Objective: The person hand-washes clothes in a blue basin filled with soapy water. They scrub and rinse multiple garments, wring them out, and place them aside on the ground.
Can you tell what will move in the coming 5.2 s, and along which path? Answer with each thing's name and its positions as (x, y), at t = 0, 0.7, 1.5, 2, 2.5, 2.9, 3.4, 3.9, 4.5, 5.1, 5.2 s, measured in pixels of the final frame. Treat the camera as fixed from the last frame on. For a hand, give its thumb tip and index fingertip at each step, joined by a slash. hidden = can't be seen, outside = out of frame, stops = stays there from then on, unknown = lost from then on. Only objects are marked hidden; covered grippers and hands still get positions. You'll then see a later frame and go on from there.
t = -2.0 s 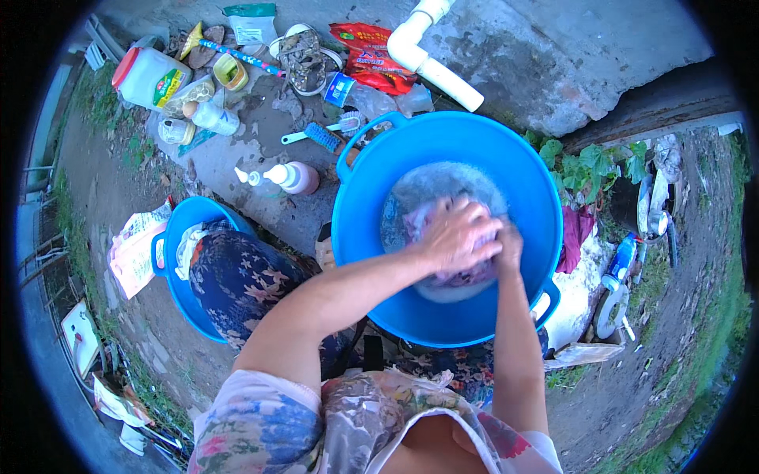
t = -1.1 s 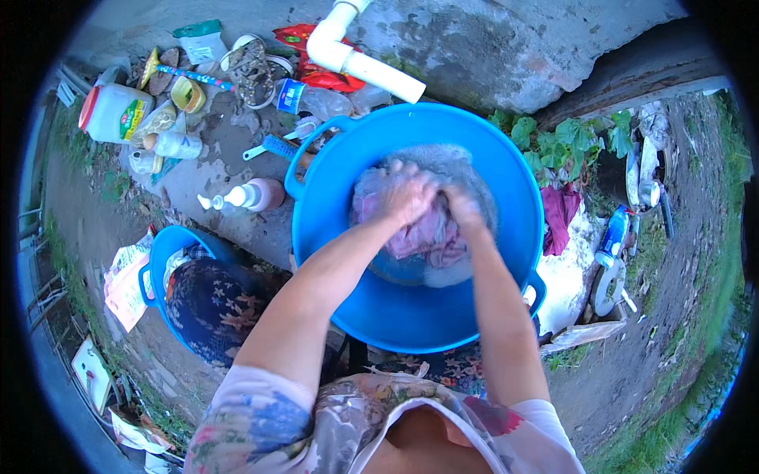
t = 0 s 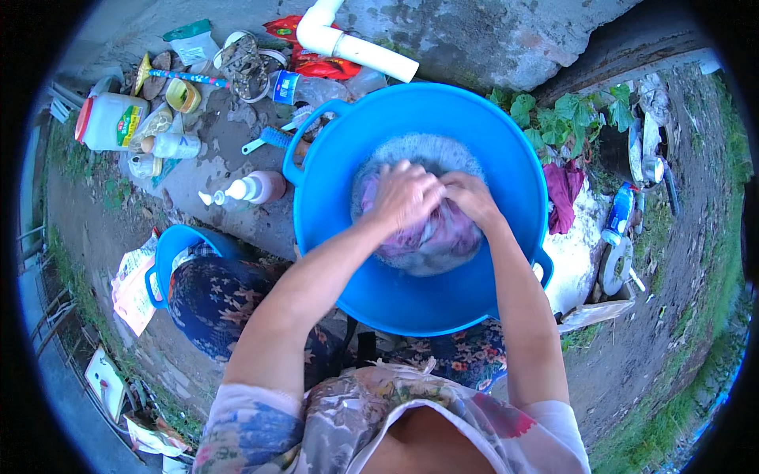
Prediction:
pink and purple garment: (417, 223) (403, 234) (402, 230) (414, 212) (427, 244) (469, 228) (418, 215) (403, 240) (404, 238) (411, 236) (400, 236)
left hand: (441, 194)/(431, 188) (403, 219)/(399, 211) (411, 223)/(408, 201) (399, 153)/(396, 157) (453, 190)/(456, 181) (450, 182)/(469, 180) (434, 245)/(408, 183) (432, 240)/(417, 205) (430, 250)/(423, 219) (424, 249)/(416, 217) (426, 241)/(421, 213)
right hand: (437, 190)/(436, 181) (405, 238)/(412, 225) (412, 236)/(422, 219) (430, 209)/(444, 195) (480, 271)/(464, 252) (555, 211)/(544, 212) (461, 160)/(485, 174) (390, 251)/(406, 237) (403, 250)/(417, 217) (426, 231)/(436, 218) (400, 237)/(413, 222)

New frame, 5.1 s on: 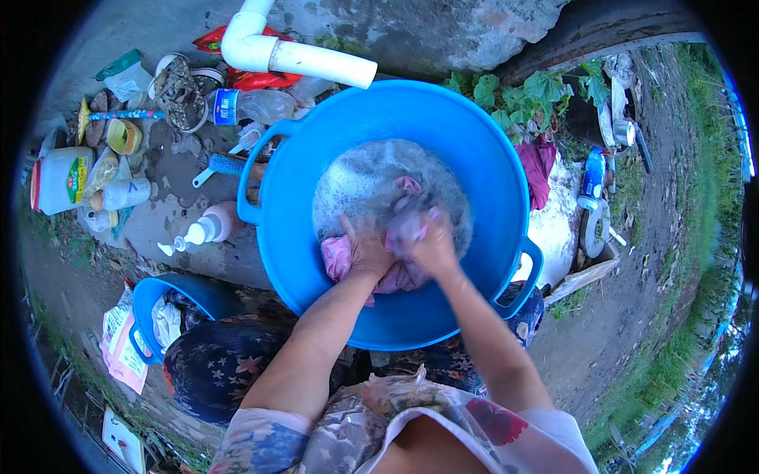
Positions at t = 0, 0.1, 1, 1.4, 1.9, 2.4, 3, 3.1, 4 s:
pink and purple garment: (387, 239) (375, 241) (395, 237) (378, 237) (373, 250) (389, 251) (388, 247) (380, 242) (391, 240)
left hand: (402, 249)/(388, 217) (403, 241)/(393, 213) (416, 252)/(394, 200) (408, 252)/(398, 216) (406, 252)/(393, 218) (410, 255)/(389, 222) (417, 246)/(400, 209) (408, 254)/(405, 222) (402, 245)/(382, 210)
right hand: (401, 232)/(409, 216) (376, 243)/(386, 225) (407, 188)/(425, 176) (373, 223)/(389, 218) (374, 247)/(384, 232) (405, 216)/(408, 209) (406, 223)/(421, 203) (377, 242)/(391, 219) (396, 180)/(404, 176)

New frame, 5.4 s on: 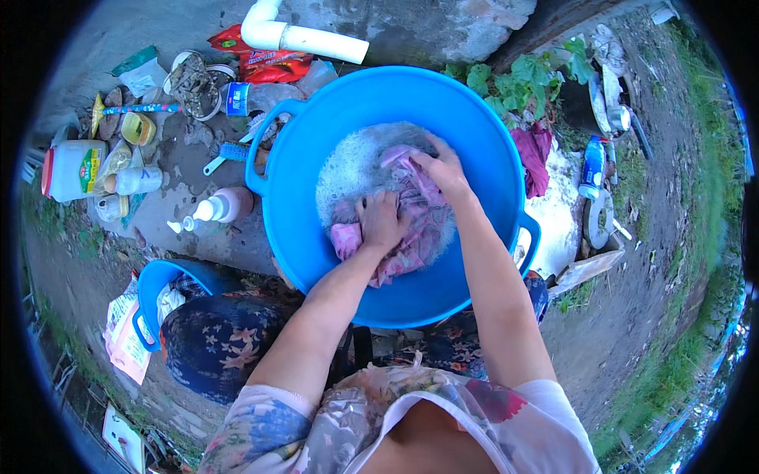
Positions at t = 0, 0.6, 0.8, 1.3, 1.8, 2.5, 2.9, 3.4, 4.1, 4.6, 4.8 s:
pink and purple garment: (401, 219) (412, 203) (430, 220) (399, 191) (411, 214) (392, 209) (391, 230) (402, 224) (396, 221) (397, 228) (400, 217)
left hand: (407, 215)/(391, 197) (377, 187)/(371, 187) (395, 219)/(388, 167) (381, 203)/(334, 163) (401, 234)/(379, 179) (384, 228)/(355, 186) (413, 237)/(385, 190) (408, 239)/(384, 200) (400, 224)/(396, 203) (392, 236)/(387, 215) (393, 221)/(386, 197)
right hand: (412, 155)/(424, 144) (446, 221)/(449, 193) (461, 221)/(440, 194) (434, 201)/(446, 184) (436, 137)/(440, 137) (423, 155)/(451, 145) (385, 225)/(394, 215) (388, 193)/(396, 180) (366, 218)/(373, 199) (376, 217)/(378, 193) (374, 188)/(381, 169)

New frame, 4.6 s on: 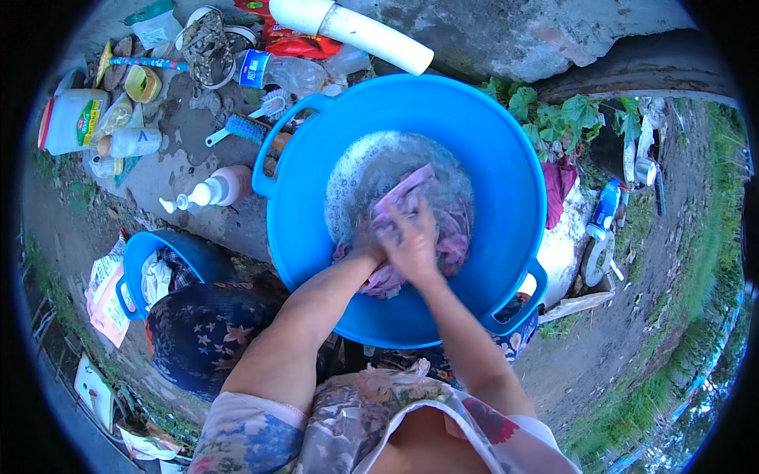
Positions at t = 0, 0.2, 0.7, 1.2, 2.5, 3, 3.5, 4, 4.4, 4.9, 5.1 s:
pink and purple garment: (406, 235) (410, 224) (428, 230) (393, 244) (398, 230) (394, 238) (392, 246) (399, 228) (403, 226) (424, 245) (446, 264)
left hand: (397, 240)/(396, 215) (402, 225)/(398, 197) (431, 239)/(429, 191) (403, 240)/(398, 199) (401, 234)/(399, 204) (406, 239)/(400, 207) (412, 246)/(404, 211) (414, 225)/(398, 186) (413, 204)/(414, 199) (422, 171)/(423, 175) (442, 147)/(422, 136)
right hand: (387, 223)/(395, 198) (390, 189)/(401, 170) (472, 151)/(461, 156) (386, 230)/(395, 220) (392, 184)/(404, 177) (381, 207)/(396, 201) (387, 228)/(400, 216) (437, 156)/(422, 161) (425, 225)/(444, 188) (455, 262)/(498, 202) (503, 284)/(546, 225)

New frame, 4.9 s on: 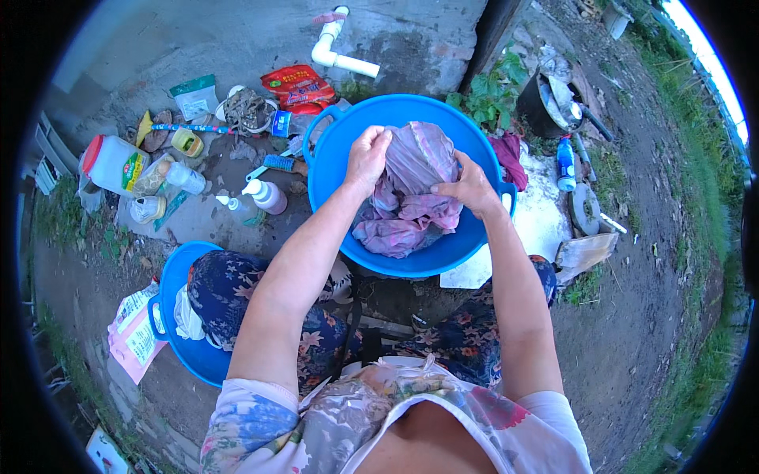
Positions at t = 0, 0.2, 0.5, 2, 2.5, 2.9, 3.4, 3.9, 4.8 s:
pink and purple garment: (410, 187) (423, 180) (417, 181) (396, 191) (388, 205) (413, 186) (405, 203) (402, 207) (397, 212)
left hand: (390, 133)/(392, 137) (386, 95)/(379, 99) (380, 120)/(371, 122) (308, 151)/(325, 146) (323, 158)/(343, 158) (372, 151)/(361, 147) (393, 208)/(368, 179) (411, 209)/(381, 180) (416, 221)/(380, 189)
right hand: (434, 189)/(448, 151) (467, 179)/(479, 143) (477, 172)/(488, 157) (486, 193)/(485, 180) (411, 202)/(416, 186) (436, 158)/(430, 157) (460, 239)/(438, 241) (538, 228)/(523, 222) (409, 169)/(432, 162)

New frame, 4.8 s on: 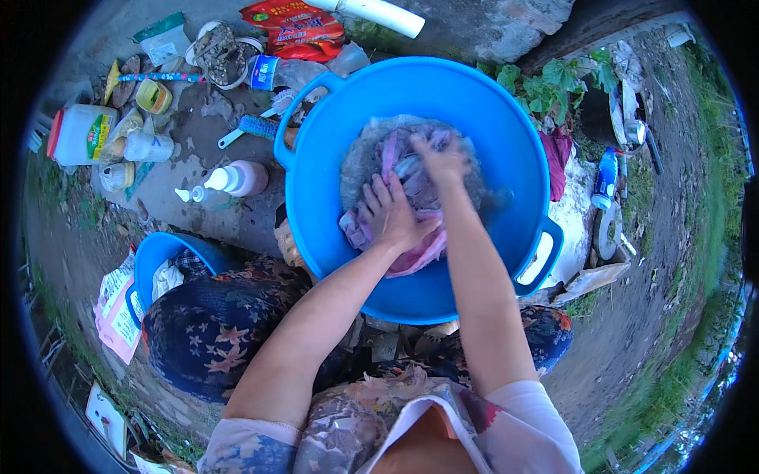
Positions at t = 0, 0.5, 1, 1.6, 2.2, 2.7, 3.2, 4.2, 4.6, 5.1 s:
pink and purple garment: (403, 201) (400, 210) (403, 217) (407, 218) (428, 214) (405, 229) (411, 217) (399, 221) (398, 226) (398, 230)
left hand: (426, 219)/(386, 171) (414, 224)/(387, 190) (411, 229)/(389, 199) (397, 216)/(389, 196) (443, 205)/(426, 192) (423, 233)/(386, 186) (420, 225)/(392, 186) (402, 223)/(394, 194) (403, 232)/(393, 205) (403, 226)/(387, 198)
right hand: (426, 146)/(456, 139) (377, 193)/(396, 178) (394, 214)/(397, 191) (407, 206)/(413, 188) (464, 135)/(461, 142) (422, 197)/(432, 183) (420, 151)/(427, 151) (388, 171)/(393, 160) (390, 220)/(396, 202) (408, 206)/(412, 182)

